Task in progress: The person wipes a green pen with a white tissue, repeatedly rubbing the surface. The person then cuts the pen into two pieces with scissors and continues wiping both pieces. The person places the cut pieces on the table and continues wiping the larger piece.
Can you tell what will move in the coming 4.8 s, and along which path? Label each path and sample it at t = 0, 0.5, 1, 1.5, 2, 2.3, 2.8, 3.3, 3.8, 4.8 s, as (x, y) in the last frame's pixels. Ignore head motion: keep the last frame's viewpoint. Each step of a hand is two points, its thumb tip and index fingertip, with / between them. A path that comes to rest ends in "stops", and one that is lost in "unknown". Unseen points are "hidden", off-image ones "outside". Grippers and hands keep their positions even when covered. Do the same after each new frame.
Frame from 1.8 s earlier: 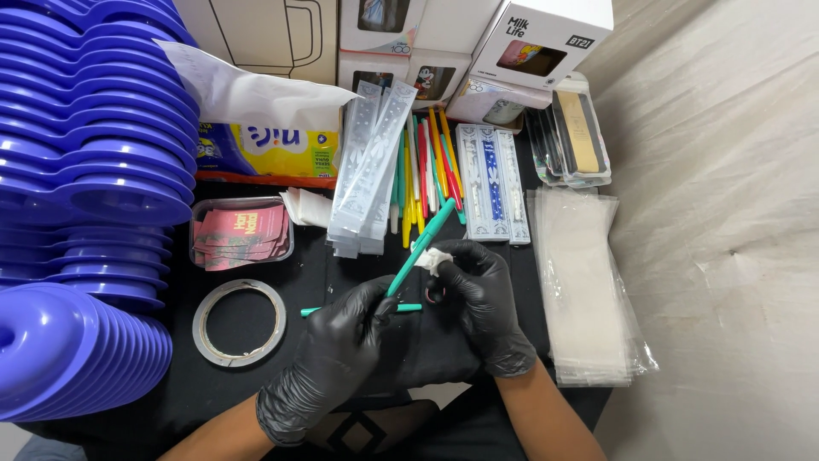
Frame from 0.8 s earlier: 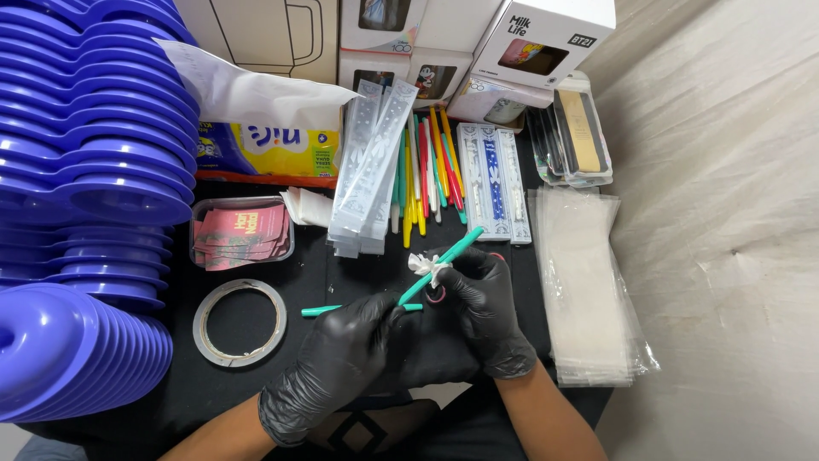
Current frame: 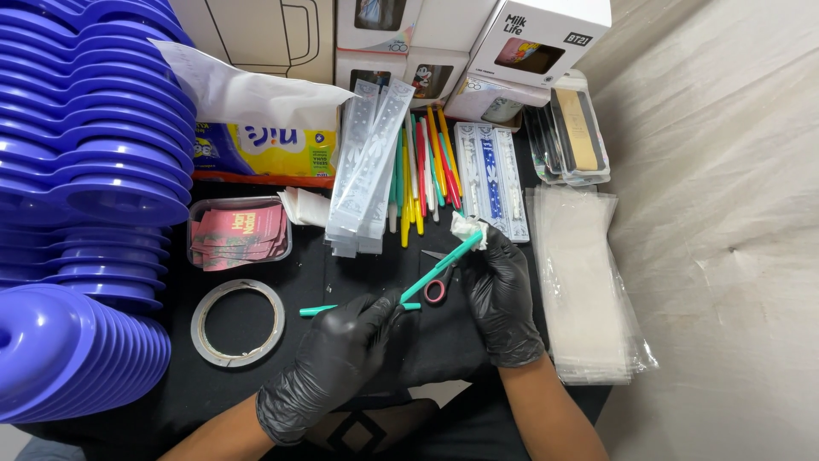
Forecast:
green capped pen: (442, 266) (442, 269) (445, 271) (428, 255) (436, 268) (445, 271) (427, 248) (440, 265) (438, 254) (434, 259)
crumpled white tissue: (468, 230) (450, 251) (430, 274) (425, 259) (437, 258) (430, 279) (437, 244) (435, 261) (406, 280) (417, 272)
left hand: (389, 328)/(398, 292) (392, 323)/(404, 297) (389, 321)/(406, 293) (389, 302)/(390, 278) (402, 318)/(398, 291) (405, 324)/(405, 302) (391, 303)/(393, 280) (395, 324)/(404, 294) (385, 317)/(392, 286) (396, 312)/(398, 292)
right hand: (489, 231)/(472, 217) (461, 248)/(457, 240) (436, 271)/(435, 264) (431, 271)/(427, 256) (449, 256)/(445, 249) (435, 276)/(432, 265) (441, 254)/(434, 234) (449, 257)/(439, 248) (413, 283)/(410, 272) (419, 278)/(426, 268)

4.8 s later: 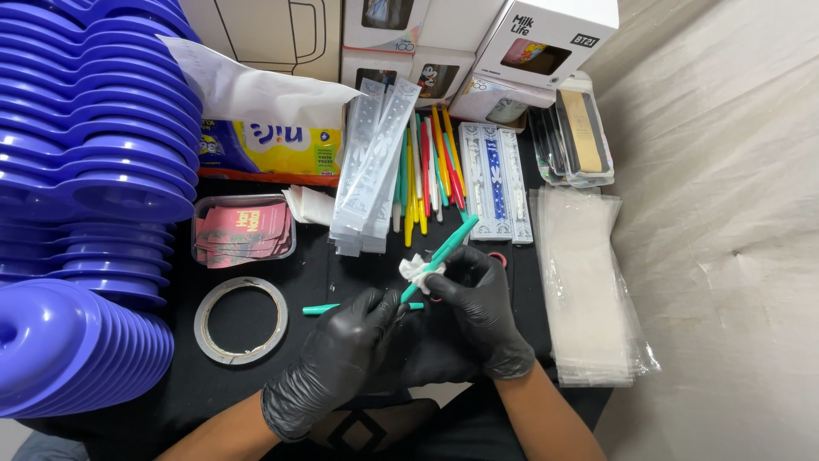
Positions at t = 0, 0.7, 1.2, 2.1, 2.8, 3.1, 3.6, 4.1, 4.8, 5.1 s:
green capped pen: (438, 259) (433, 271) (426, 247) (438, 287) (431, 270) (430, 266) (432, 283) (432, 263) (433, 273) (429, 275)
crumpled white tissue: (421, 271) (448, 245) (414, 269) (428, 288) (474, 230) (408, 285) (454, 245) (437, 259) (457, 240) (468, 234)
left hand: (400, 311)/(402, 291) (416, 319)/(423, 336) (400, 301)/(412, 309) (408, 329)/(399, 361) (408, 314)/(415, 324) (406, 315)/(412, 298) (412, 324)/(419, 316) (408, 315)/(407, 291) (403, 315)/(405, 292) (402, 305)/(400, 287)
right hand: (422, 277)/(430, 268) (449, 262)/(447, 256) (430, 272)/(424, 258) (432, 292)/(434, 284) (482, 235)/(466, 230) (416, 290)/(414, 287) (466, 245)/(459, 237) (451, 261)/(442, 250) (472, 242)/(463, 239) (484, 238)/(468, 229)

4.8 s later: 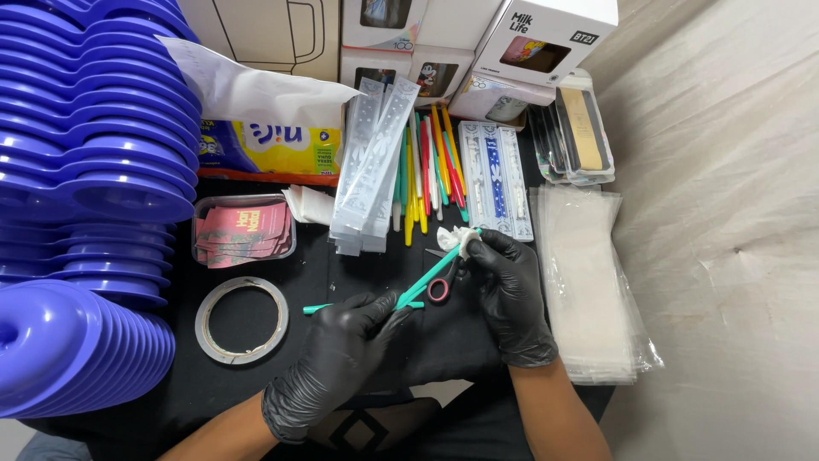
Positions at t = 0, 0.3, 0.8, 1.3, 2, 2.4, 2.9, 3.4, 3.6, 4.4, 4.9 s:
crumpled white tissue: (457, 239) (467, 233) (411, 275) (444, 249) (416, 276) (428, 264) (473, 231) (422, 272) (451, 246) (472, 236) (477, 239)
left hand: (403, 315)/(405, 291) (402, 305)/(399, 287) (399, 306)/(396, 286) (400, 311)/(401, 301) (398, 308)/(402, 289) (401, 312)/(408, 298) (396, 310)/(402, 303) (389, 307)/(396, 302) (389, 307)/(388, 317) (395, 309)/(398, 288) (391, 316)/(395, 295)
right hand: (471, 242)/(462, 238) (484, 237)/(468, 228) (421, 280)/(415, 273) (453, 250)/(446, 238) (424, 276)/(416, 272) (438, 260)/(432, 262) (486, 230)/(477, 224) (431, 271)/(430, 271) (462, 245)/(456, 234) (485, 237)/(472, 229) (487, 237)/(479, 236)

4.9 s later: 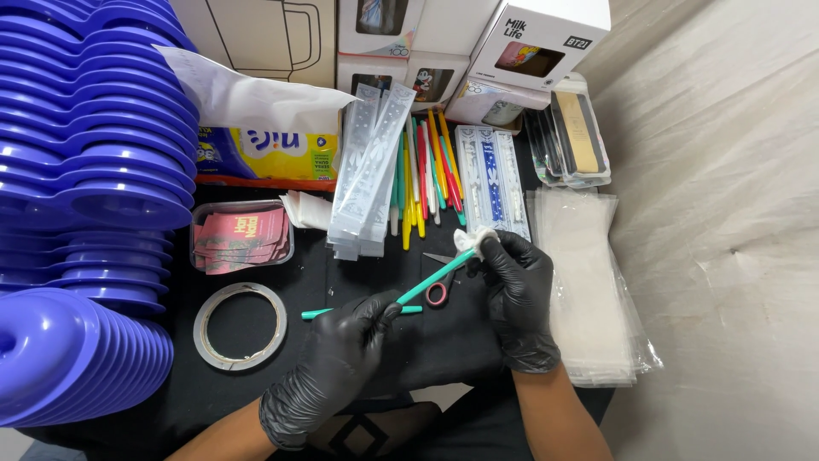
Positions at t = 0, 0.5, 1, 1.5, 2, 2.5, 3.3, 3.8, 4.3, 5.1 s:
green capped pen: (433, 278) (428, 274) (431, 277) (425, 277) (413, 272) (416, 268) (418, 269) (419, 271) (414, 281) (411, 277)
crumpled white tissue: (473, 241) (456, 248) (473, 236) (473, 238) (484, 242) (426, 286) (480, 234) (409, 293) (482, 233) (469, 236)
left hand: (389, 318)/(393, 297) (388, 310)/(390, 306) (384, 315)/(387, 315) (390, 313)/(387, 310) (383, 311)/(380, 304) (384, 306)/(383, 300) (388, 308)/(384, 308) (380, 331)/(384, 292) stops
right hand: (483, 238)/(475, 237) (459, 253)/(457, 264) (488, 235)/(482, 225) (468, 251)/(477, 235) (490, 250)/(482, 242) (427, 294)/(433, 276) (485, 244)/(483, 223) (427, 296)/(406, 281) (484, 247)/(490, 224) (472, 245)/(473, 224)

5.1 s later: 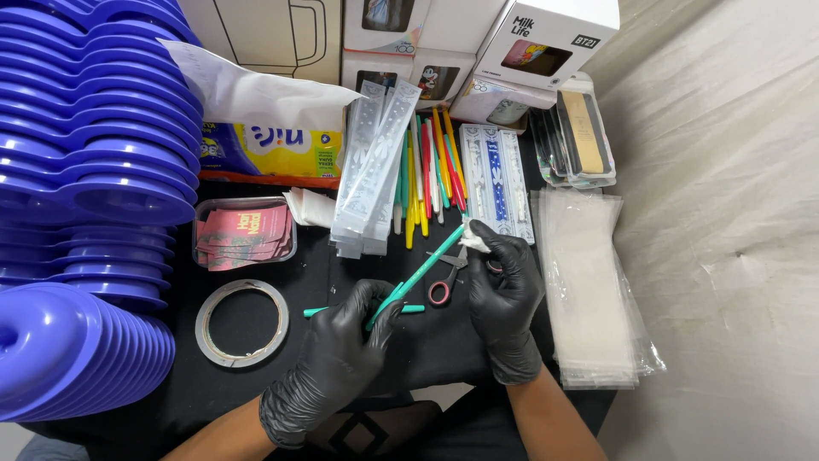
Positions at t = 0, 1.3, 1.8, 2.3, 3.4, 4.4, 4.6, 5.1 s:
crumpled white tissue: (473, 237) (409, 302) (474, 239) (476, 245) (464, 265) (489, 262) (439, 273) (428, 267)
left hand: (395, 308)/(388, 298) (380, 311)/(383, 288) (392, 311)/(386, 297) (403, 314)/(404, 301) (397, 302)/(390, 290) (395, 301)/(401, 280) (392, 301)/(401, 278) (398, 309)/(410, 291)
right hand: (476, 246)/(478, 226) (416, 309)/(404, 288) (481, 251)/(475, 225) (469, 250)/(476, 234) (458, 269)/(463, 272) (488, 264)/(492, 240) (444, 280)/(457, 258) (453, 282)/(444, 261)

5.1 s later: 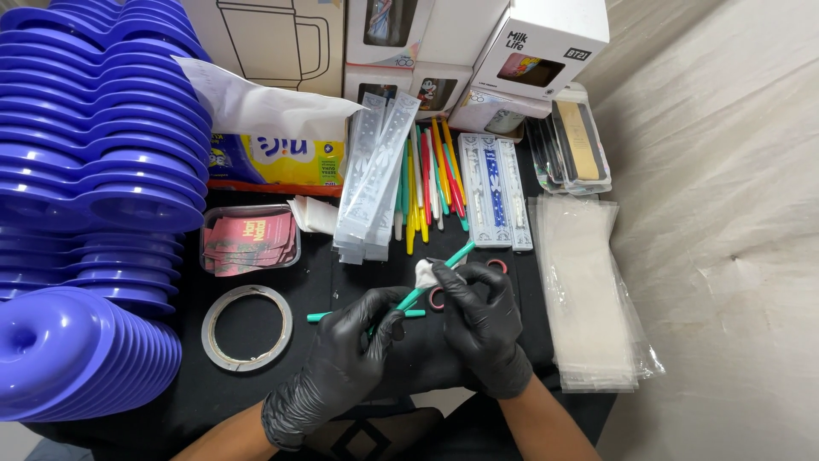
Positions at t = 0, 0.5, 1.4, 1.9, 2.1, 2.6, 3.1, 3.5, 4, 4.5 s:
green capped pen: (422, 289) (419, 280) (423, 284) (422, 286) (421, 282) (413, 291) (412, 290) (411, 289) (403, 287) (401, 306)
crumpled white tissue: (427, 273) (429, 281) (423, 291) (474, 248) (466, 259) (451, 254) (457, 259) (412, 288) (458, 276) (411, 330)
left hand: (398, 315)/(410, 297) (390, 309)/(399, 298) (387, 311)/(396, 309) (390, 309)/(394, 319) (395, 312)/(400, 303) (393, 315)/(397, 304) (394, 312)/(401, 294) (373, 317)/(384, 294) (388, 304)/(385, 288) (392, 318)/(394, 292)
right hand: (453, 288)/(443, 267) (457, 290)/(445, 280) (445, 289)/(435, 279) (492, 256)/(491, 237) (481, 266)/(483, 248) (468, 259)/(465, 244) (456, 267)/(468, 247) (432, 295)/(426, 277) (465, 267)/(466, 258) (416, 316)/(410, 310)

